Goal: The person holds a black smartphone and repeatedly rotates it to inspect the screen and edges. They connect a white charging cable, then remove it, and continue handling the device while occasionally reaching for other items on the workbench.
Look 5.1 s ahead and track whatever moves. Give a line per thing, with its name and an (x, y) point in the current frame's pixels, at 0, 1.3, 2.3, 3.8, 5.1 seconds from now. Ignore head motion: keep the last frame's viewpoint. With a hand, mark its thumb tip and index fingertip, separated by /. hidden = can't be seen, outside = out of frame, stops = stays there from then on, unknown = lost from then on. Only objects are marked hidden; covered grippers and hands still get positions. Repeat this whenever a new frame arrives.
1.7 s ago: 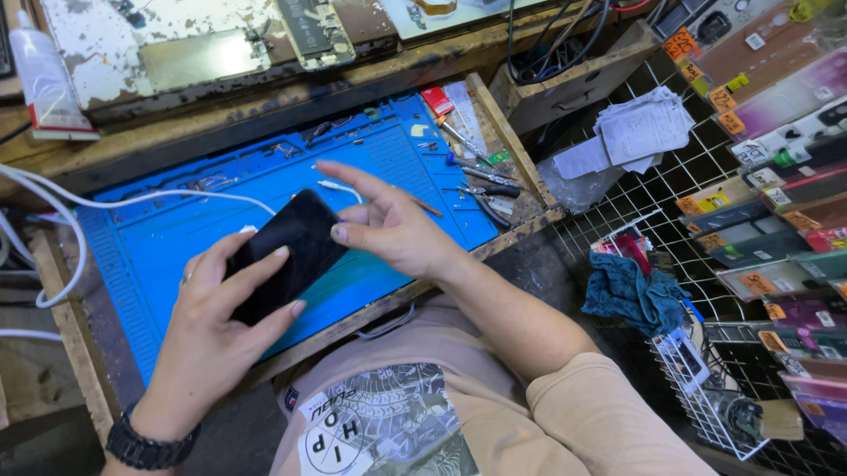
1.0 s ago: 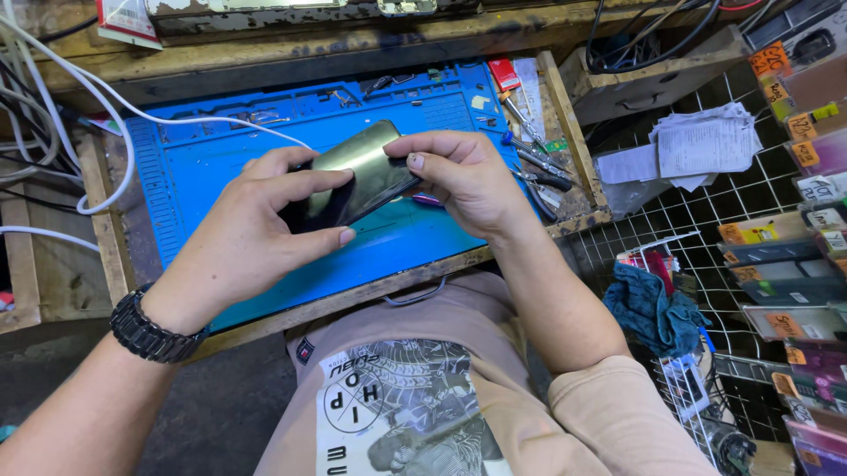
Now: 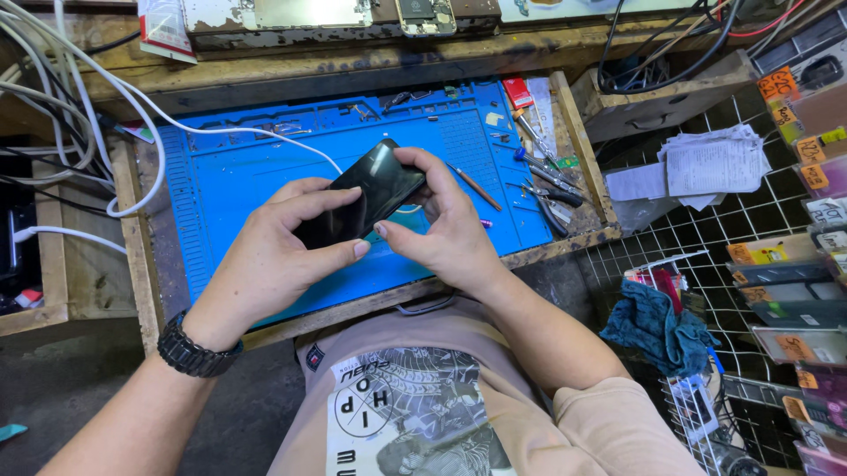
black smartphone: (357, 198) (351, 207) (353, 211) (362, 231) (346, 257)
left hand: (363, 251)/(355, 196) (356, 267)/(346, 203) (357, 271)/(347, 206) (342, 285)/(357, 238) (340, 310)/(345, 263)
right hand: (379, 231)/(396, 153) (377, 250)/(407, 154) (381, 252)/(409, 161) (416, 221)/(408, 190) (407, 246)/(395, 219)

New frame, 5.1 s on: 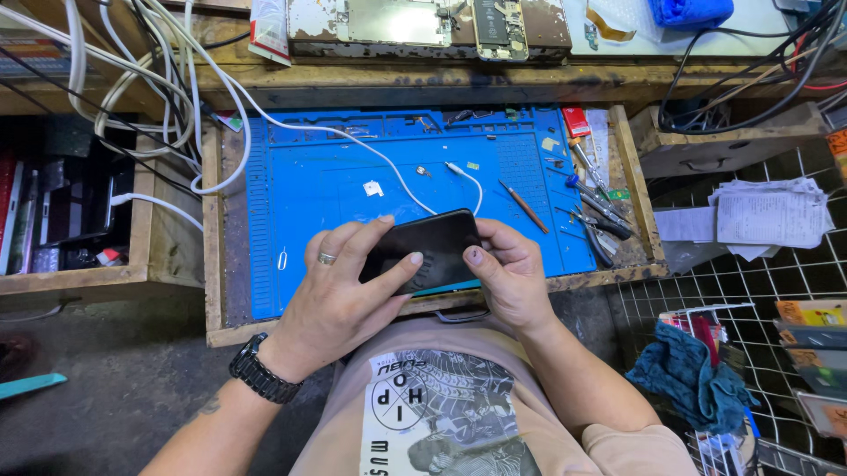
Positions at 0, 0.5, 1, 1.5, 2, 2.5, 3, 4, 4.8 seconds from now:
black smartphone: (414, 254) (415, 251) (423, 251) (415, 250) (405, 229) (458, 122) (528, 56) (493, 75) (488, 56)
left hand: (402, 302)/(418, 258) (401, 303)/(417, 254) (409, 304)/(425, 254) (403, 304)/(419, 255) (390, 281)/(401, 232) (445, 175)/(462, 115) (518, 107)/(543, 48) (477, 113)/(497, 66) (483, 110)/(490, 50)
right hand: (470, 251)/(460, 226) (474, 246)/(456, 223) (480, 246)/(462, 222) (470, 250)/(452, 223) (494, 223)/(474, 200) (544, 105)/(520, 83) (570, 76)/(566, 45) (530, 81)/(522, 65) (506, 118)/(506, 55)

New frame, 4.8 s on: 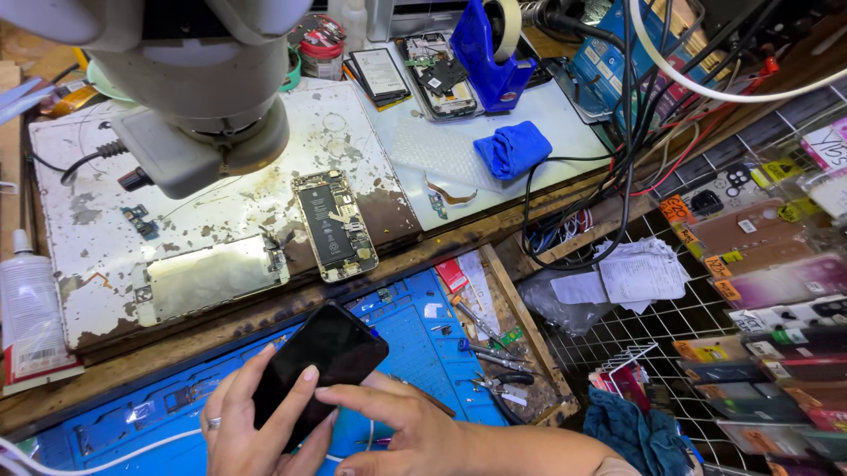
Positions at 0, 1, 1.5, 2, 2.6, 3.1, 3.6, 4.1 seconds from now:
black smartphone: (312, 377) (329, 365) (322, 367) (326, 369) (337, 392) (338, 387) (334, 370) (324, 365)
left hand: (329, 415)/(313, 372) (310, 418)/(306, 357) (327, 422)/(297, 342) (332, 447)/(295, 345) (346, 462)/(301, 356) (345, 463)/(300, 353) (343, 444)/(299, 352) (362, 406)/(298, 344)
right hand: (347, 473)/(328, 392) (359, 383)/(345, 363) (345, 400)/(333, 351) (356, 410)/(345, 331) (374, 455)/(349, 332) (374, 455)/(352, 329) (357, 445)/(347, 347) (374, 429)/(338, 358)

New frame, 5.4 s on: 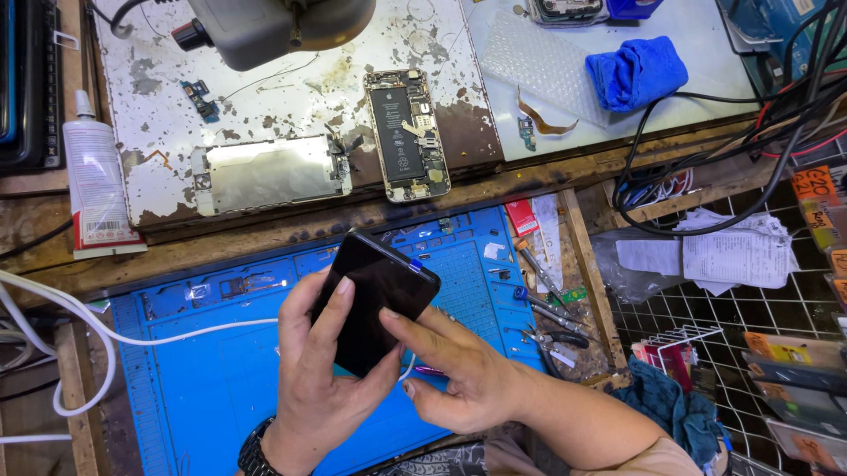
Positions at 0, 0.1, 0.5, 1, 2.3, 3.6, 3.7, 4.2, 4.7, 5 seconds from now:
black smartphone: (371, 304) (370, 306) (382, 299) (408, 281) (446, 259) (412, 290) (411, 289) (413, 278) (398, 299) (396, 310)
left hand: (395, 348)/(348, 281) (395, 348)/(347, 282) (401, 351)/(354, 275) (381, 341)/(350, 276) (398, 344)/(393, 275) (393, 379)/(375, 269) (391, 376)/(375, 269) (377, 357)/(363, 280) (388, 383)/(293, 313) (386, 396)/(298, 322)
right hand: (413, 385)/(387, 313) (412, 385)/(388, 314) (405, 365)/(394, 300) (429, 327)/(437, 275) (460, 301)/(489, 242) (434, 330)/(434, 269) (435, 331)/(435, 269) (422, 327)/(439, 267) (418, 340)/(436, 280) (422, 354)/(432, 299)

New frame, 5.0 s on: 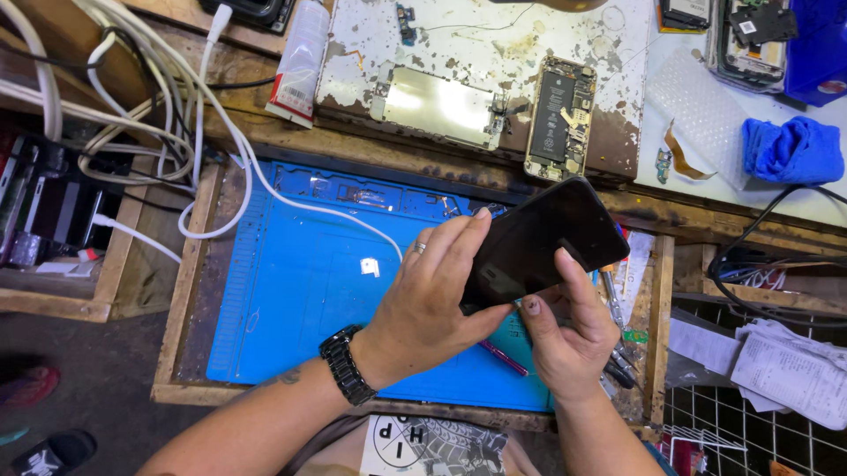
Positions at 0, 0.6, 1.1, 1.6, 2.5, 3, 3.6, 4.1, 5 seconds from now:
black smartphone: (539, 246) (418, 312) (400, 373) (377, 444) outside (417, 445) (421, 437) (410, 420) (390, 397)
clear glass screen protector: hidden hidden hidden outside outside outside (439, 380) (452, 389) (402, 353)
left hand: (505, 312)/(482, 210) (395, 376)/(364, 291) (362, 456)/(347, 401) outside/(352, 439) outside outside (379, 473)/(382, 418) (374, 452)/(378, 384) (349, 431)/(334, 333)
right hand: (527, 301)/(560, 256) (499, 324)/(512, 293) (488, 364)/(496, 353) (483, 440)/(490, 414) outside outside (517, 423)/(525, 398) (534, 424)/(542, 401) (455, 394)/(461, 372)

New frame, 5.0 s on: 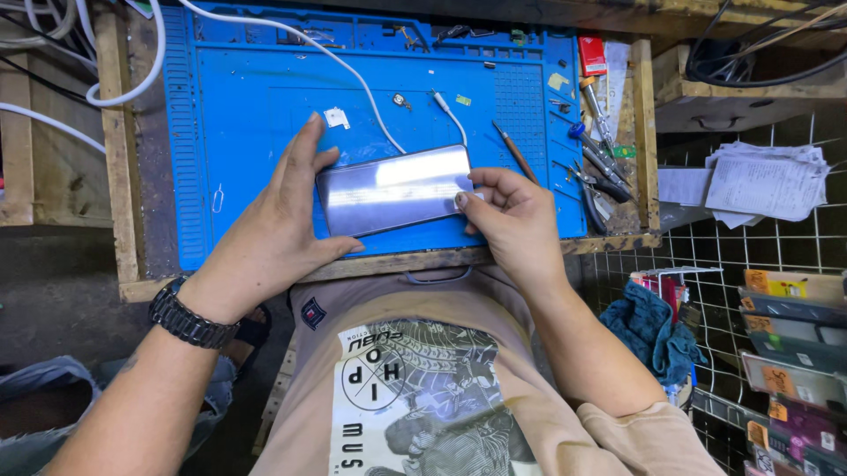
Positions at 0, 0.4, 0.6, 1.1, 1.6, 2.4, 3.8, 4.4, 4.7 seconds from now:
black smartphone: (396, 193) (401, 189) (398, 191) (389, 193) (391, 191) (388, 195) (437, 181) (420, 194) (433, 187)
left hand: (359, 250)/(312, 114) (354, 244)/(346, 167) (356, 244)/(338, 155) (349, 245)/(324, 150) (352, 246)/(327, 151) (348, 247)/(323, 154) (382, 232)/(382, 182) (383, 240)/(377, 206) (400, 250)/(393, 201)
right hand: (463, 197)/(465, 178) (462, 197)/(471, 177) (460, 197)/(472, 180) (455, 196)/(470, 179) (459, 193)/(471, 185) (482, 165)/(487, 177) (354, 247)/(339, 207) (464, 171)/(458, 141) (476, 137)/(470, 105)

